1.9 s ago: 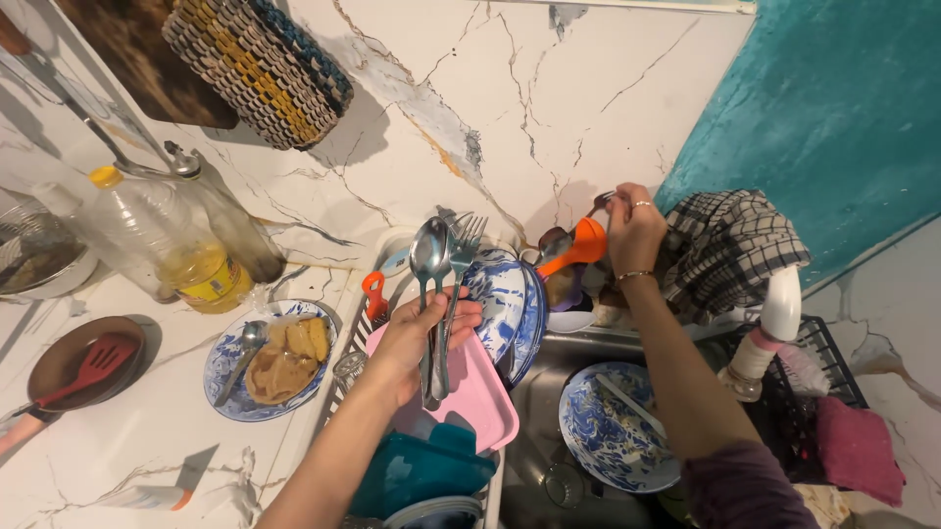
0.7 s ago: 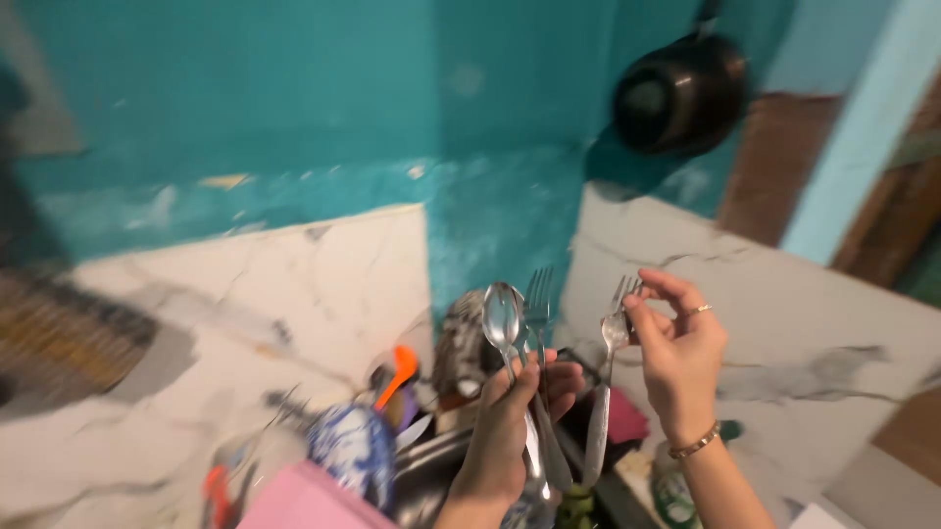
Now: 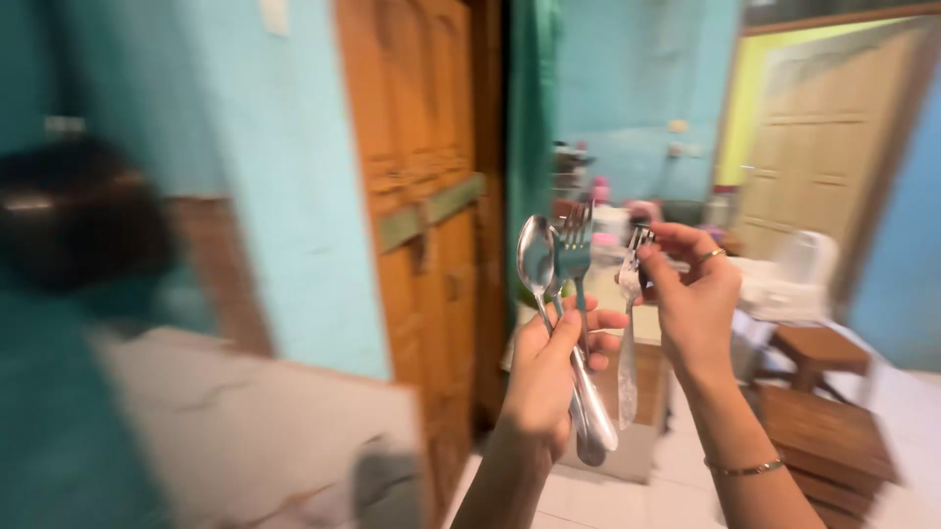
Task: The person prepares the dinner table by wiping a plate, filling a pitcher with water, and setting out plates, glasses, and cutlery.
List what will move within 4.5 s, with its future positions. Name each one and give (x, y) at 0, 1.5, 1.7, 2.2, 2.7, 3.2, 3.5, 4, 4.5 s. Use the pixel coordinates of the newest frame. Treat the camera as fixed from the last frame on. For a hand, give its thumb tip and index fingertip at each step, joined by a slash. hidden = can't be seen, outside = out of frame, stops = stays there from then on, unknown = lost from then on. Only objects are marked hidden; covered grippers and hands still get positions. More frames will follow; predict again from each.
metal fork: (629, 316) (700, 264) (728, 244) (758, 242) (702, 252) (672, 268) (653, 287) (633, 315) (628, 315)
bunch of metal spoons and forks: (566, 326) (633, 280) (656, 266) (684, 248) (648, 266) (636, 279) (629, 295) (637, 318) (642, 320)
left hand: (571, 310)/(595, 303) (634, 273)/(645, 274) (658, 260)/(665, 260) (686, 243)/(691, 243) (651, 264)/(652, 263) (637, 275)/(635, 275) (630, 292)/(625, 293) (639, 315)/(633, 316) (640, 315)/(634, 319)
right hand: (644, 249)/(651, 232) (710, 252)/(728, 222) (735, 234)/(747, 213) (764, 228)/(766, 221) (703, 242)/(706, 238) (668, 262)/(668, 261) (651, 282)/(648, 284) (630, 312)/(627, 311) (629, 311)/(625, 309)

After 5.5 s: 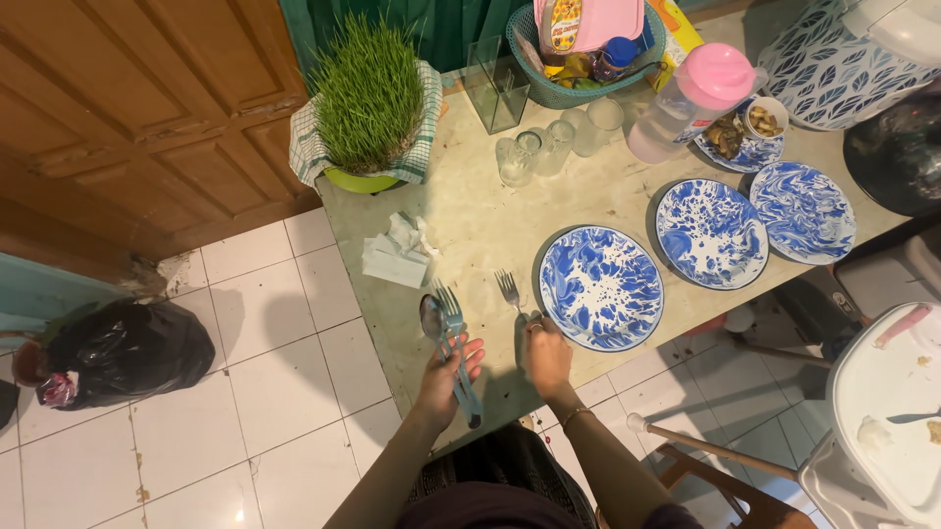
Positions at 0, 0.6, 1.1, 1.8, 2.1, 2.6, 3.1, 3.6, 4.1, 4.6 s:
bunch of metal spoons and forks: (453, 353) (452, 342) (421, 345) (441, 347) (467, 339) (608, 307) (526, 343) (528, 358) (586, 327) (679, 289)
metal spoon: hidden (453, 347) (505, 336) (508, 321) (523, 320) (617, 334) stops
metal fork: hidden hidden hidden hidden hidden (611, 311) (668, 297) (654, 291) (666, 278) (671, 281)
left hand: (454, 347)/(464, 335) (454, 344)/(468, 344) (426, 339)/(432, 328) (442, 340)/(449, 332) (464, 339)/(471, 326) (584, 313)/(590, 300) (503, 340)/(500, 324) (502, 358)/(497, 342) (552, 330)/(550, 310) (638, 295)/(634, 282)
right hand: (528, 329)/(528, 330) (471, 369)/(469, 359) (516, 352)/(515, 349) (514, 345)/(524, 341) (520, 342)/(525, 337) (604, 353)/(597, 351) (658, 306)/(663, 304) (633, 305)/(640, 308) (662, 323)/(654, 296) (665, 336)/(648, 333)

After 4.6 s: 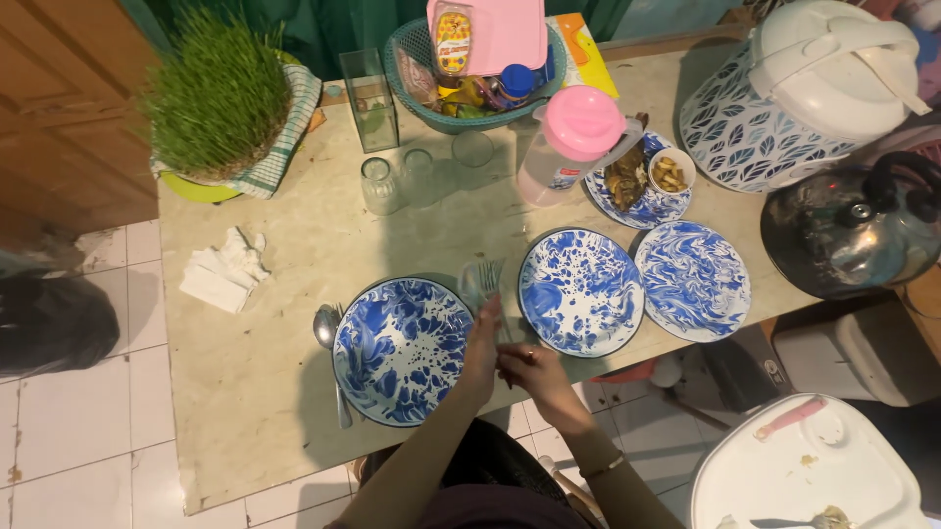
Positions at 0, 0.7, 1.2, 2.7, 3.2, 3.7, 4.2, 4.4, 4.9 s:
bunch of metal spoons and forks: (485, 312) (518, 322) (519, 321) (505, 327) stops
blue and white swirled plate: (692, 281) (692, 281) (692, 281) (684, 283) (705, 282) (718, 285) stops
wide clear drinking glass: (472, 159) (472, 159) (472, 159) (472, 159) (472, 159) (472, 159) (472, 159) (476, 175) (494, 212)
left hand: (483, 311)/(496, 297) (506, 332)/(505, 325) (506, 335)/(515, 330) (476, 327)/(489, 322) (512, 335)/(520, 334) (476, 326)/(482, 325) (374, 267)/(384, 263) (381, 269)/(394, 264) (449, 245)/(452, 238)
right hand: (504, 357)/(492, 351) (531, 351)/(534, 344) (515, 355)/(516, 348) (657, 331)/(650, 325) (678, 333)/(673, 326) (598, 275)/(606, 263) (452, 191)/(482, 139) (462, 193)/(490, 140) (504, 222)/(521, 186)

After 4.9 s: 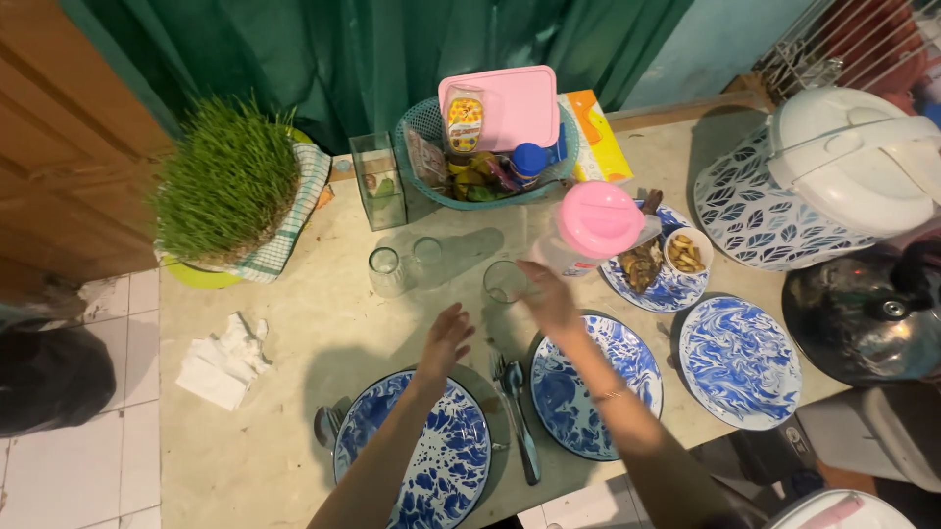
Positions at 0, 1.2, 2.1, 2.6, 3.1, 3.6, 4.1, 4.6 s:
wide clear drinking glass: (504, 289) (516, 281) (525, 287) stops
clear drinking glass: (428, 262) (428, 262) (428, 262) (441, 273) (442, 310) (443, 310) (451, 310) (441, 312)
clear ribbed drinking glass: (387, 272) (387, 272) (387, 272) (392, 285) (408, 316) (412, 317) (411, 320) (394, 329)
clear pitcher with pink lid: (588, 232) (595, 248) (605, 257) stops
left hand: (458, 316)/(461, 305) (526, 306)/(501, 255) (397, 288)/(374, 234) (403, 305)/(398, 262) (413, 335)/(414, 293) (415, 337)/(413, 289) (429, 346)/(411, 277) (395, 321)/(378, 280)
right hand: (515, 295)/(531, 258) (647, 203)/(644, 235) (438, 268)/(433, 213) (450, 287)/(437, 249) (449, 323)/(432, 289) (449, 325)/(432, 283) (457, 329)/(439, 277) (465, 324)/(458, 289)

